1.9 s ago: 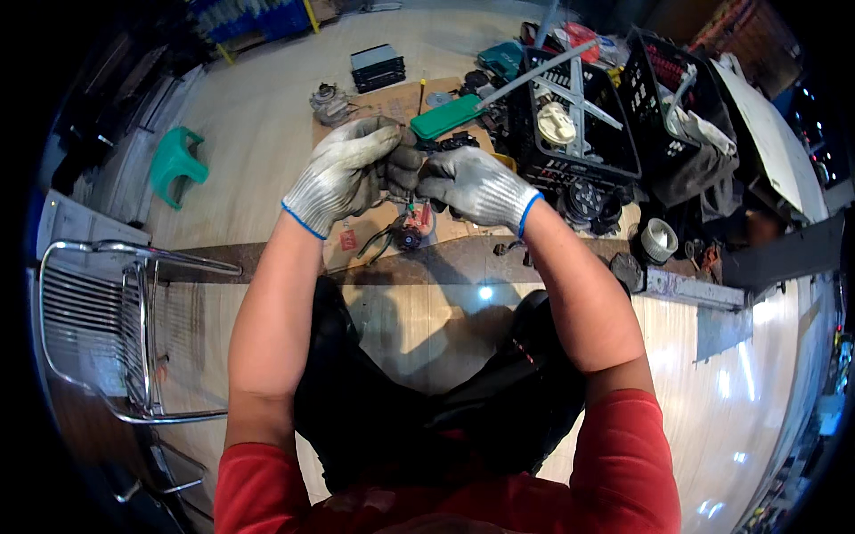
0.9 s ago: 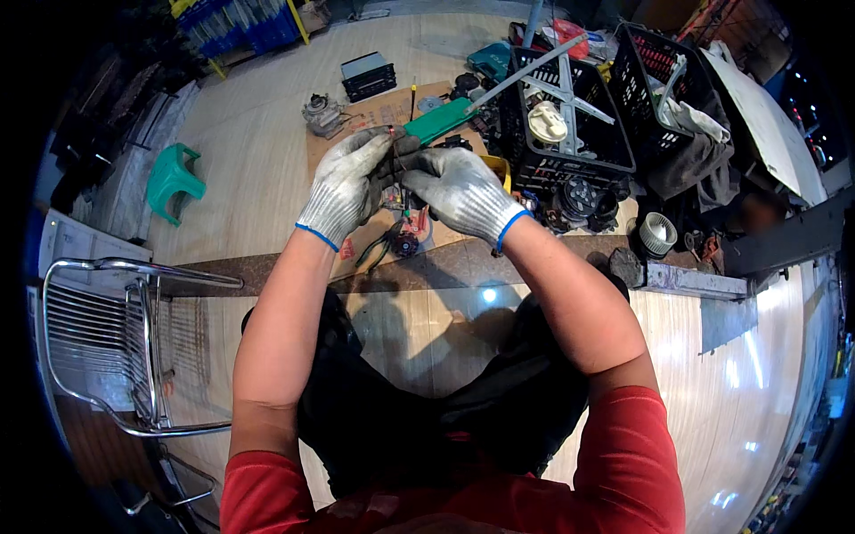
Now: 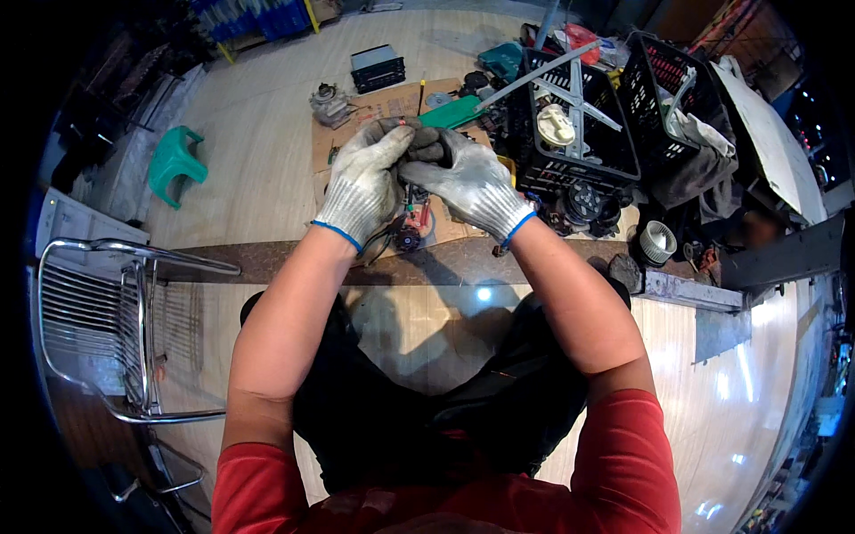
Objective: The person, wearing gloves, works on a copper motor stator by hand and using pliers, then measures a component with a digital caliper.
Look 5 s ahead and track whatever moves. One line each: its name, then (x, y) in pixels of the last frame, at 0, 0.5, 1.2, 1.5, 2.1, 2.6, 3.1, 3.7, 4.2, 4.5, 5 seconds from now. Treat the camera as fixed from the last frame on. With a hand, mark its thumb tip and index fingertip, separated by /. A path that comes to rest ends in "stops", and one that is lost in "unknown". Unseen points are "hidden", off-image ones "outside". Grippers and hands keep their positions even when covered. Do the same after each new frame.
coil of copper wire: (402, 128) (391, 142) (363, 137) (416, 168) (415, 141) (396, 134) (365, 134) (395, 142) (395, 136) (395, 136) (381, 123)
left hand: (404, 126)/(417, 125) (380, 113)/(395, 110) (344, 103)/(366, 101) (414, 164)/(417, 170) (410, 148)/(409, 150) (399, 123)/(401, 120) (358, 107)/(366, 99) (385, 116)/(398, 111) (378, 115)/(390, 109) (388, 116)/(392, 108) (378, 113)/(386, 109)
right hand: (406, 170)/(418, 151) (408, 167)/(415, 166) (415, 168)/(408, 173) (445, 165)/(434, 162) (424, 150)/(429, 156) (419, 202)/(403, 168) (424, 215)/(397, 173) (405, 164)/(406, 165) (402, 157)/(403, 161) (408, 166)/(400, 161) (419, 161)/(424, 155)

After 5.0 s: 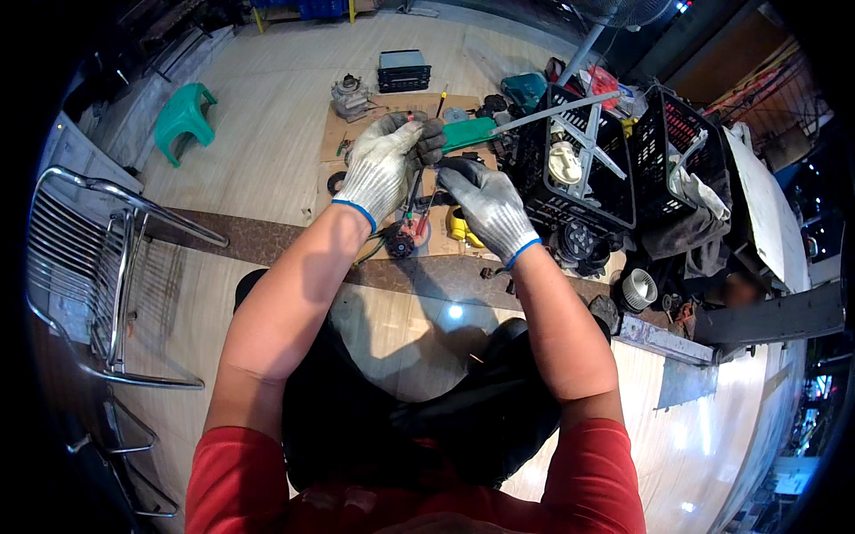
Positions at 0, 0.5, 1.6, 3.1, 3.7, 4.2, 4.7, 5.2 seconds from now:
coil of copper wire: (413, 129) (420, 140) (444, 172) (440, 143) (432, 140) (408, 140) (410, 150) (441, 195)
left hand: (413, 120)/(421, 117) (413, 117)/(424, 113) (442, 174)/(438, 178) (445, 143)/(453, 140) (439, 145)/(446, 140) (398, 112)/(405, 105) (409, 119)/(427, 123) (423, 205)/(432, 194)
right hand: (442, 174)/(446, 169) (433, 186)/(431, 194) (465, 167)/(465, 175) (436, 174)/(452, 154) (436, 170)/(447, 154) (430, 185)/(436, 175) (438, 214)/(437, 189) (464, 175)/(469, 173)

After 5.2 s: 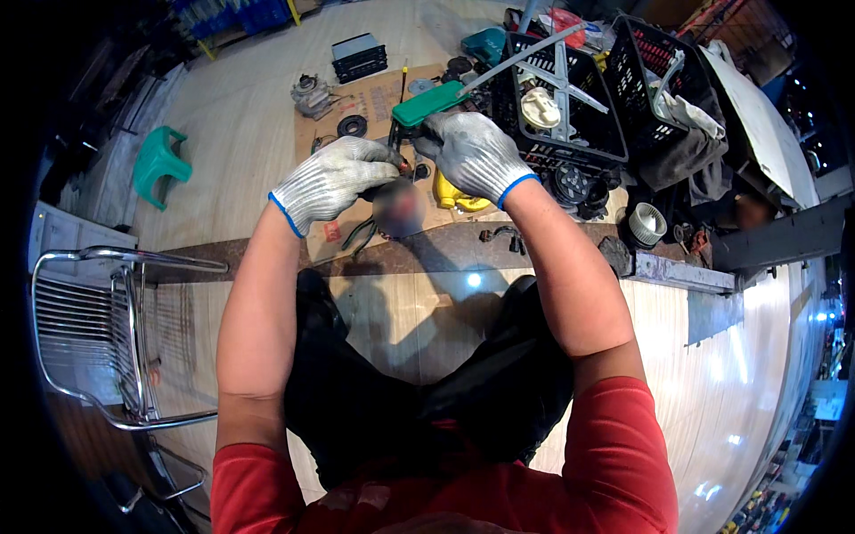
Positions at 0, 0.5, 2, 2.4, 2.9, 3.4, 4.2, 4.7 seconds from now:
coil of copper wire: (403, 168) (384, 118) (402, 156) (393, 124) (369, 129) (367, 141) (388, 126) (366, 126)
left hand: (385, 183)/(394, 170) (378, 120)/(386, 115) (392, 160)/(397, 158) (382, 120)/(391, 116) (361, 101)/(371, 95) (370, 110)/(386, 109) (385, 111)/(396, 111) (360, 103)/(368, 95)
right hand: (422, 142)/(429, 139) (400, 149)/(404, 148) (425, 140)/(424, 144) (398, 149)/(406, 160) (391, 175)/(394, 172) (405, 175)/(408, 173) (394, 156)/(399, 166) (388, 169)/(415, 155)

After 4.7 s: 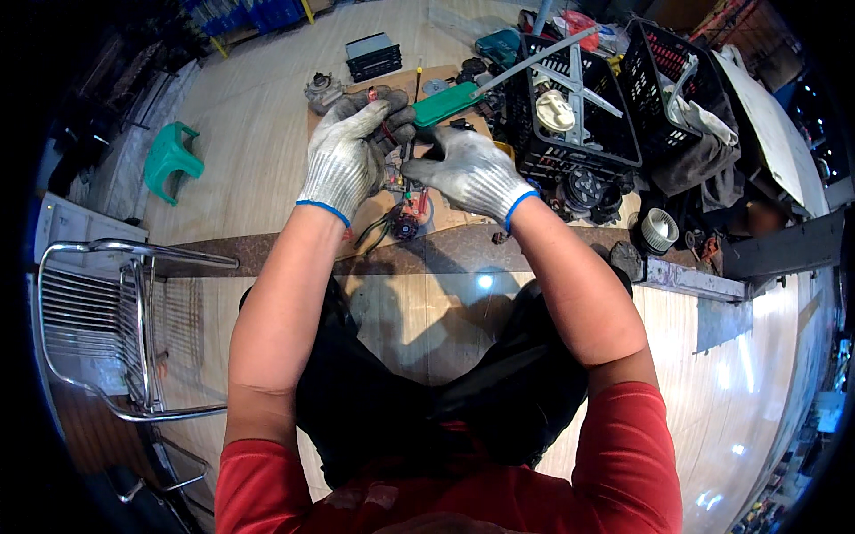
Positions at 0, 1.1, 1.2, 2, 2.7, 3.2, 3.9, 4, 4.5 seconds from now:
coil of copper wire: (382, 124) (394, 111) (396, 109) (382, 122) (423, 147) (412, 117) (368, 125) (375, 127) (411, 136)
left hand: (377, 101)/(384, 93) (402, 116)/(409, 107) (402, 115)/(410, 106) (367, 97)/(382, 89) (408, 152)/(415, 145) (401, 119)/(409, 115) (344, 91)/(366, 83) (353, 87)/(374, 83) (403, 137)/(412, 142)
right hand: (404, 169)/(431, 155) (403, 147)/(410, 124) (403, 145)/(410, 122) (419, 154)/(421, 163) (438, 126)/(442, 140) (427, 130)/(428, 138) (401, 165)/(390, 163) (418, 161)/(400, 158) (440, 160)/(423, 155)

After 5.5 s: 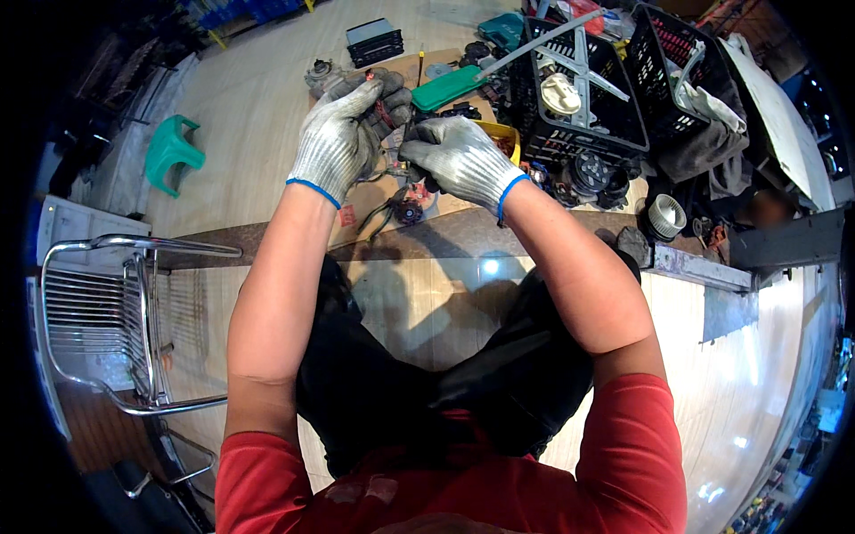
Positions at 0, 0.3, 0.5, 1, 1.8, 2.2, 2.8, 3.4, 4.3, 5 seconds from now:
coil of copper wire: (381, 109) (390, 103) (414, 100) (425, 125) (376, 106) (374, 114) (419, 124) (364, 110) (353, 112) (382, 120)
left hand: (371, 83)/(383, 75) (388, 88)/(396, 82) (413, 104)/(420, 95) (424, 127)/(428, 125) (363, 80)/(377, 76) (363, 77)/(380, 75) (407, 124)/(412, 128) (350, 80)/(366, 72) (342, 72)/(355, 69) (377, 87)/(387, 80)
right hand: (411, 158)/(406, 155) (422, 139)/(427, 128) (445, 97)/(433, 87) (434, 116)/(430, 118) (425, 112)/(421, 127) (417, 142)/(420, 156) (436, 111)/(436, 127) (393, 151)/(391, 154) (408, 147)/(397, 150) (398, 148)/(398, 147)

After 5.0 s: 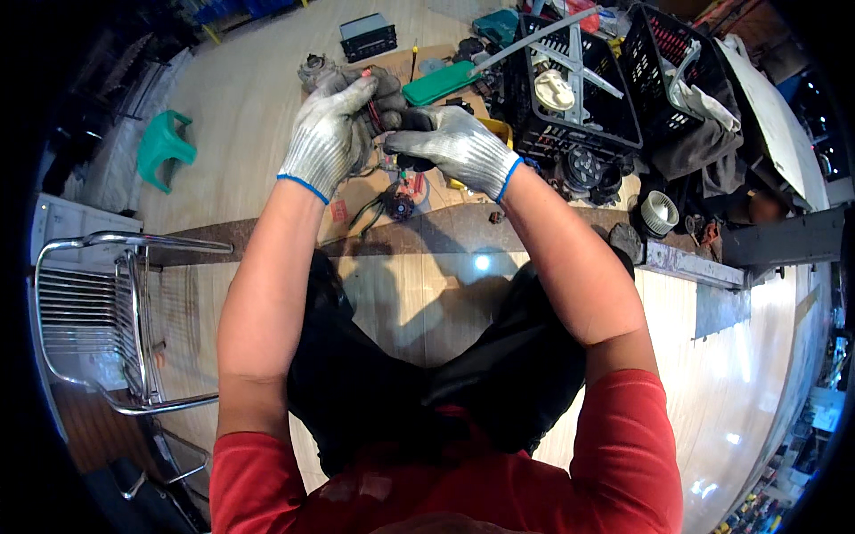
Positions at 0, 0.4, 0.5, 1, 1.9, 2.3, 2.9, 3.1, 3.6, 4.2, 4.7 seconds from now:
coil of copper wire: (373, 113) (391, 87) (397, 87) (392, 91) (407, 96) (415, 100) (425, 104) (431, 91) (439, 115) (440, 125) (452, 106)
left hand: (368, 80)/(378, 73) (382, 89)/(392, 86) (391, 89)/(394, 88) (390, 92)/(393, 91) (405, 99)/(397, 76) (410, 100)/(402, 86) (427, 113)/(419, 116) (419, 95)/(428, 111) (434, 100)/(440, 119) (437, 94)/(454, 120) (457, 136)/(459, 126)
right hand: (389, 142)/(388, 141) (407, 116)/(396, 100) (407, 114)/(401, 102) (409, 103)/(400, 90) (423, 97)/(419, 95) (433, 95)/(427, 94) (444, 83)/(438, 94) (450, 69)/(435, 72) (448, 74)/(422, 85) (453, 80)/(435, 88) (460, 73)/(445, 80)

